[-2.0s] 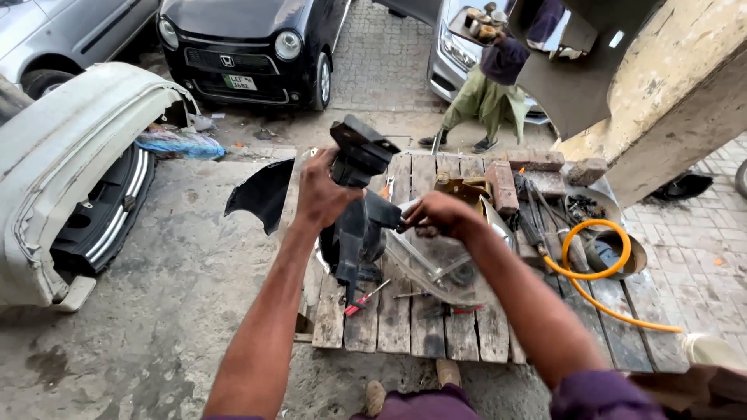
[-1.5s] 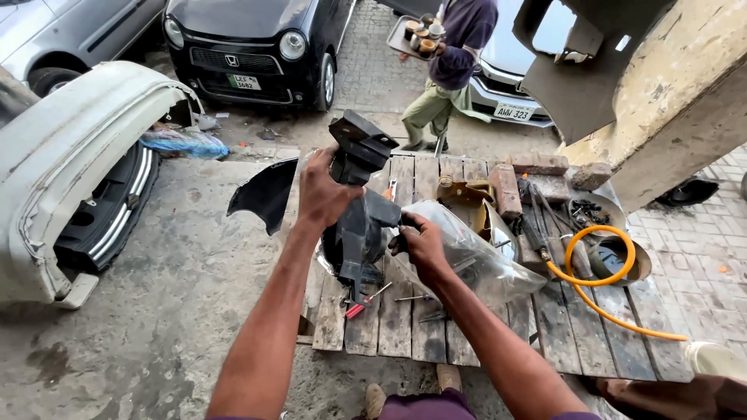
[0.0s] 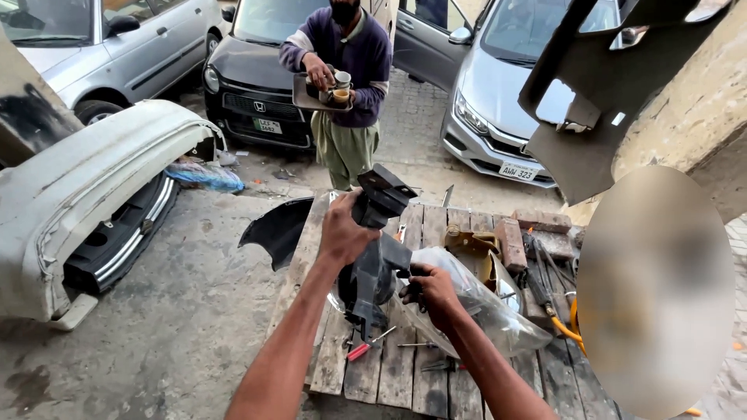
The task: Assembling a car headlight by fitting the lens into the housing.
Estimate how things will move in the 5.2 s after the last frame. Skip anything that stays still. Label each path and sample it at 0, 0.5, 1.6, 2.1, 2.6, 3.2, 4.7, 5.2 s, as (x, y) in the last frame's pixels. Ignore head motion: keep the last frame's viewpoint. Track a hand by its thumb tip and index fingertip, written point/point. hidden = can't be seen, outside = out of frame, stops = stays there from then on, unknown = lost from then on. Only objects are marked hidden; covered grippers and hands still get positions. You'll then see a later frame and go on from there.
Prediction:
dark metal pliers: (414, 278) (415, 276) (414, 275) (425, 264) (417, 277) (420, 282) (416, 278) (422, 275)
right hand: (410, 276)/(406, 265) (411, 273)/(408, 261) (410, 272)/(409, 260) (423, 266)/(413, 259) (413, 275)/(410, 261) (412, 273)/(406, 265) (411, 275)/(407, 262) (417, 269)/(411, 259)

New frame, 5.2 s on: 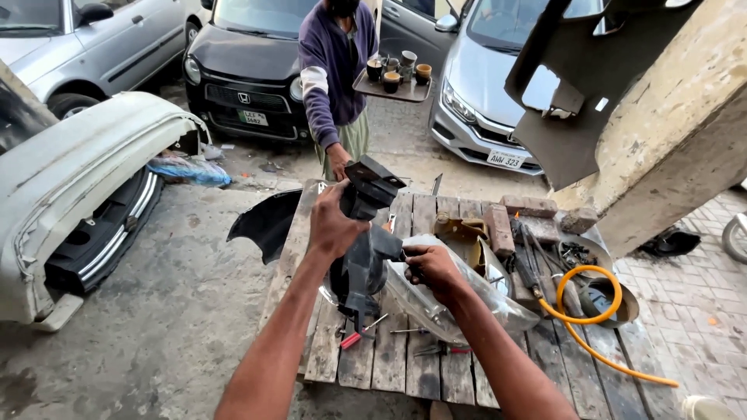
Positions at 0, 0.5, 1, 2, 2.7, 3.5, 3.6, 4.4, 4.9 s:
dark metal pliers: (411, 262) (410, 259) (406, 263) (414, 246) (410, 253) (404, 257) (407, 253) (397, 258) (403, 247)
left hand: (364, 221)/(349, 177) (361, 219)/(344, 177) (364, 224)/(349, 182) (369, 224)/(355, 181) (360, 219)/(344, 179) (359, 225)/(344, 185) (358, 219)/(341, 181) (351, 220)/(333, 180) (352, 217)/(332, 177)
right hand: (406, 257)/(400, 247) (409, 263)/(405, 250) (402, 261)/(399, 248) (418, 247)/(411, 237) (405, 256)/(398, 244) (399, 257)/(393, 246) (403, 252)/(395, 243) (395, 257)/(394, 244) (403, 251)/(390, 241)

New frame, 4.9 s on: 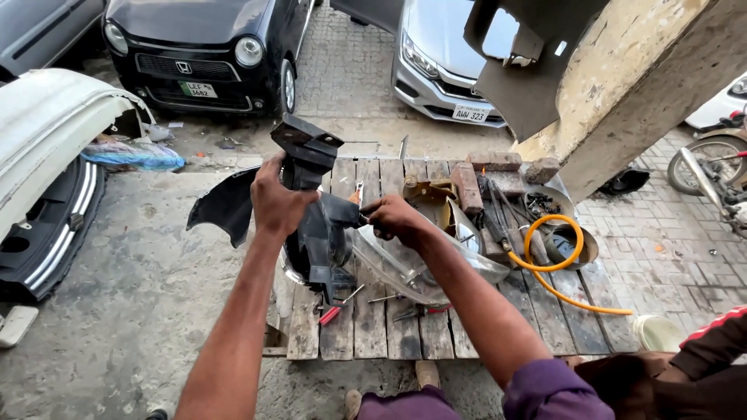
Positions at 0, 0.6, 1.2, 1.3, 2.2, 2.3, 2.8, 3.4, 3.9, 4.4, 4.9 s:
dark metal pliers: (371, 218) (371, 218) (366, 220) (373, 218) (359, 230) (360, 229) (371, 224) (365, 229) (374, 223) (366, 233) (374, 222)
left hand: (311, 193)/(284, 152) (313, 191)/(289, 152) (307, 199)/(285, 157) (309, 201)/(287, 158) (300, 197)/(273, 158) (302, 197)/(275, 157) (308, 201)/(288, 158) (311, 196)/(283, 152) (316, 198)/(301, 155) (311, 198)/(285, 157) (315, 197)/(296, 156)

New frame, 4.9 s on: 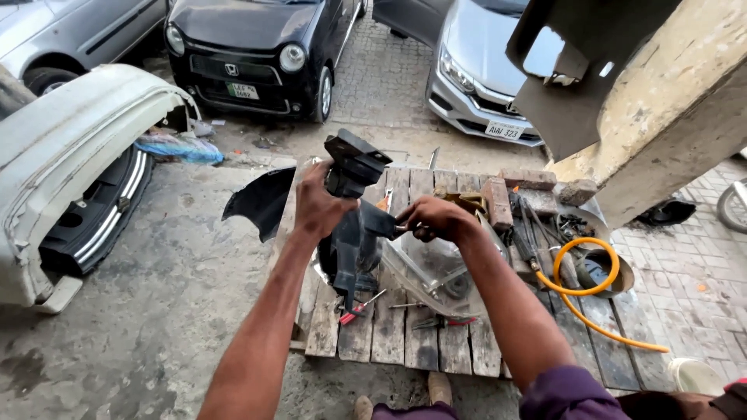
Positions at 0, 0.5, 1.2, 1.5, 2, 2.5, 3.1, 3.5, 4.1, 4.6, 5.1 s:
dark metal pliers: (407, 228) (395, 239) (402, 237) (396, 241) (403, 237) (413, 233) (399, 244) (414, 234) (399, 244) (414, 225) (399, 241)
left hand: (356, 197)/(341, 157) (346, 198)/(329, 158) (348, 204)/(334, 165) (346, 204)/(330, 165) (351, 206)/(335, 165) (364, 205)/(352, 164) (351, 206)/(338, 166) (367, 209)/(358, 170) (349, 207)/(335, 168) (361, 198)/(348, 159) (349, 205)/(336, 165)
right hand: (409, 230)/(393, 222) (396, 243)/(394, 223) (400, 240)/(393, 222) (396, 244)/(392, 227) (402, 244)/(393, 227) (414, 236)/(398, 230) (400, 247)/(399, 226) (416, 238)/(399, 231) (397, 244)/(395, 224) (419, 232)/(405, 217) (399, 245)/(395, 227)

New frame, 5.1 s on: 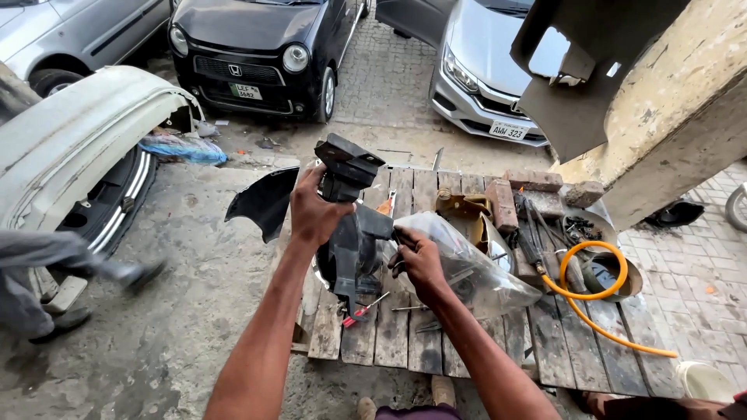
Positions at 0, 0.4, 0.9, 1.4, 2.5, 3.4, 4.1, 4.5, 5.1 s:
dark metal pliers: (400, 243) (418, 236) (407, 240) (407, 236) (406, 240) (406, 240) (409, 239) (407, 245) (404, 247)
left hand: (350, 207)/(337, 166) (364, 208)/(359, 168) (354, 210)/(342, 171) (350, 206)/(334, 167) (351, 205)/(332, 161) (351, 206)/(333, 165) (355, 207)/(339, 165) (350, 210)/(335, 168) (353, 205)/(332, 162)
right hand: (401, 247)/(397, 229) (423, 238)/(405, 233) (405, 247)/(394, 232) (405, 241)/(395, 223) (403, 242)/(398, 222) (404, 245)/(396, 225) (411, 245)/(401, 226) (409, 249)/(400, 226) (404, 251)/(401, 229)

